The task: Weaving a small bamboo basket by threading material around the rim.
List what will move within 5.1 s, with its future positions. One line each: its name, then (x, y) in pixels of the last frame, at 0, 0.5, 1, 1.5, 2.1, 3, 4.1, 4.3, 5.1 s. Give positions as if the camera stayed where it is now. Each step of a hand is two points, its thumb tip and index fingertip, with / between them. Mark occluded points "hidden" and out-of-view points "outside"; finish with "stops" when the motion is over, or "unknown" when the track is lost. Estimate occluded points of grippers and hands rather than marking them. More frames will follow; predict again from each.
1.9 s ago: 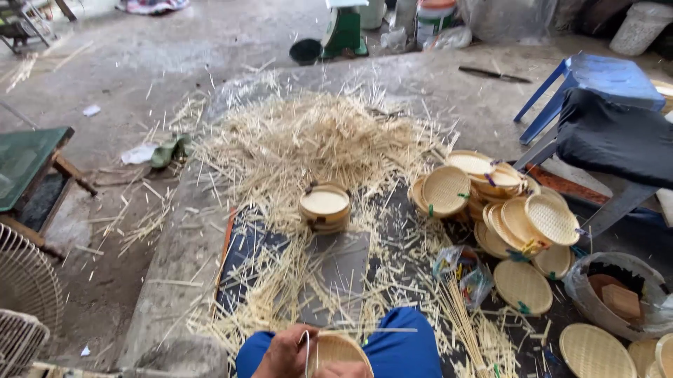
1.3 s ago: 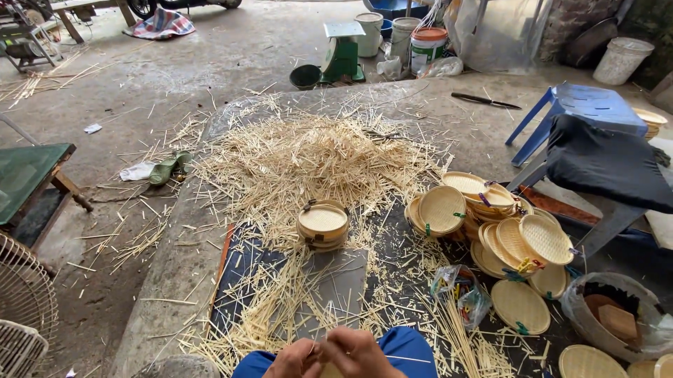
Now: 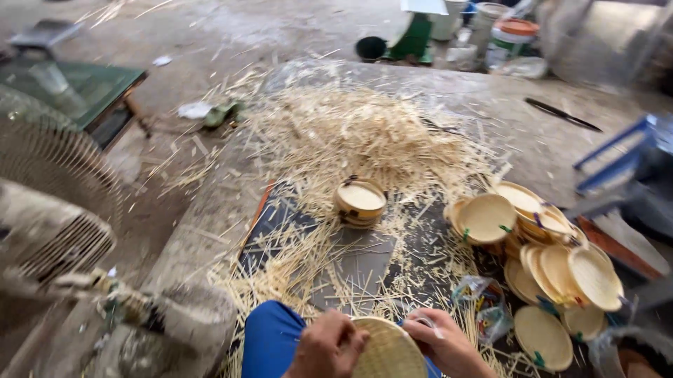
small round woven bamboo basket: (384, 352) (358, 327) (326, 314) (336, 306) (340, 315) (350, 332) outside stops
thin white binding strip: (429, 327) (393, 322) (446, 338) hidden hidden (356, 375) hidden hidden hidden
left hand: (369, 341)/(352, 332) (373, 329)/(371, 325) (330, 320)/(332, 313) (346, 342)/(344, 331) (344, 348)/(343, 338) (333, 343)/(335, 337) (340, 342)/(346, 332) (337, 338)/(348, 338) (344, 339)/(356, 343)
right hand: (404, 323)/(403, 329) (383, 324)/(381, 322) (494, 336)/(491, 332) (365, 341)/(367, 326) (360, 356)/(364, 344) outside (390, 347)/(380, 345) (385, 347)/(377, 342) (376, 339)/(372, 342)

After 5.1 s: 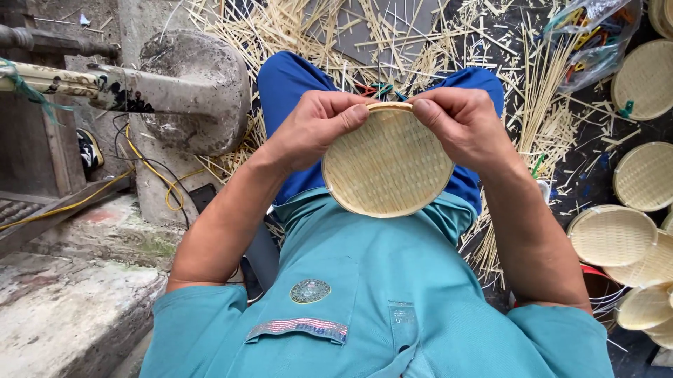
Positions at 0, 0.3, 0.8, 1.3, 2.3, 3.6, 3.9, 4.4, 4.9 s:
small round woven bamboo basket: (387, 161) (388, 161) (389, 155) (389, 158) (379, 160) (373, 165) (372, 166) stops
left hand: (364, 110)/(383, 110) (360, 110)/(378, 103) (362, 113)/(379, 100) (362, 115)/(377, 104) (357, 106)/(364, 102) (356, 106)/(357, 106) (358, 100)/(362, 92) (358, 104)/(361, 98) (356, 102)/(358, 97)
right hand: (415, 104)/(406, 105) (410, 105)/(405, 106) (430, 88)/(440, 77) (421, 107)/(437, 104) (399, 104)/(404, 107) (383, 104)/(395, 107) (377, 108)/(392, 112) (378, 111)/(388, 112) (371, 108)/(389, 112)

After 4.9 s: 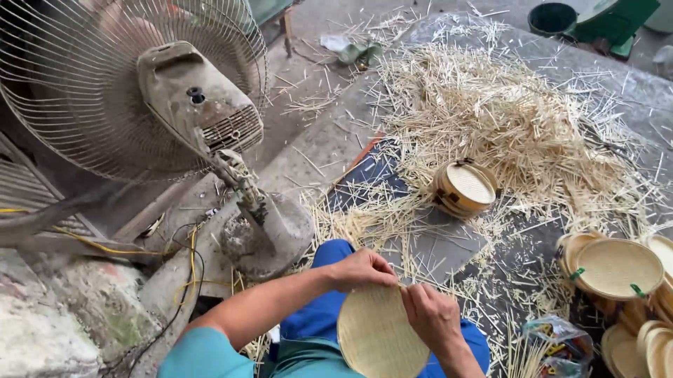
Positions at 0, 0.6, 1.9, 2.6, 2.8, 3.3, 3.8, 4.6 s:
small round woven bamboo basket: (382, 331) (386, 334) (385, 320) (394, 328) (393, 328) (392, 328) (392, 327) (388, 316)
thin white binding strip: hidden hidden (468, 313) (413, 262) (413, 261) (406, 276) (403, 274) (389, 265)
left hand: (394, 281)/(394, 281) (397, 285)/(396, 284) (391, 278)/(389, 280) (401, 289)/(397, 267) (399, 287)/(399, 274) (397, 289)/(398, 291) (397, 290)/(397, 292) (389, 280)/(393, 279)
right hand: (403, 288)/(413, 296) (407, 291)/(414, 295) (543, 343)/(539, 342) (456, 261)/(451, 268) (430, 252)/(428, 259) (419, 258)/(418, 266) (410, 262)/(410, 271) (393, 291)/(401, 293)

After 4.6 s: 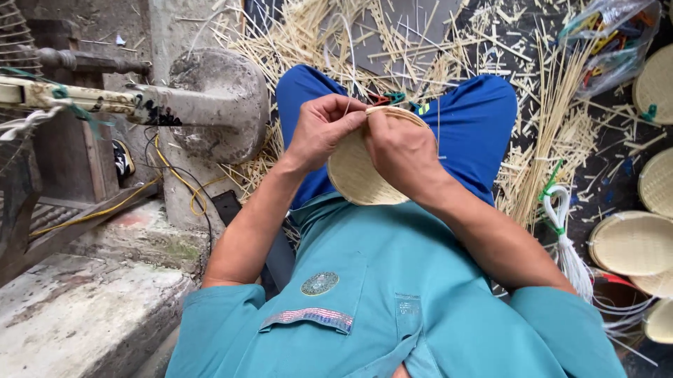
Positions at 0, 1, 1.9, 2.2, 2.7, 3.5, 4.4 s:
small round woven bamboo basket: (376, 160) (390, 165) (392, 170) (391, 155) (396, 135) (389, 150) (373, 124)
thin white binding strip: (350, 97) (442, 87) (434, 95) (399, 139) (365, 155) (382, 112) (370, 97)
left hand: (361, 114)/(365, 108) (374, 129)/(378, 111) (378, 126)/(382, 115) (372, 112)/(375, 104) (364, 94)/(365, 86) (368, 104)/(373, 98) (343, 80)/(347, 71)
right hand: (369, 131)/(379, 127) (391, 81)/(397, 73) (387, 88)/(387, 82) (410, 91)/(413, 79) (391, 113)/(388, 104) (372, 119)/(370, 113) (384, 155)/(385, 152)

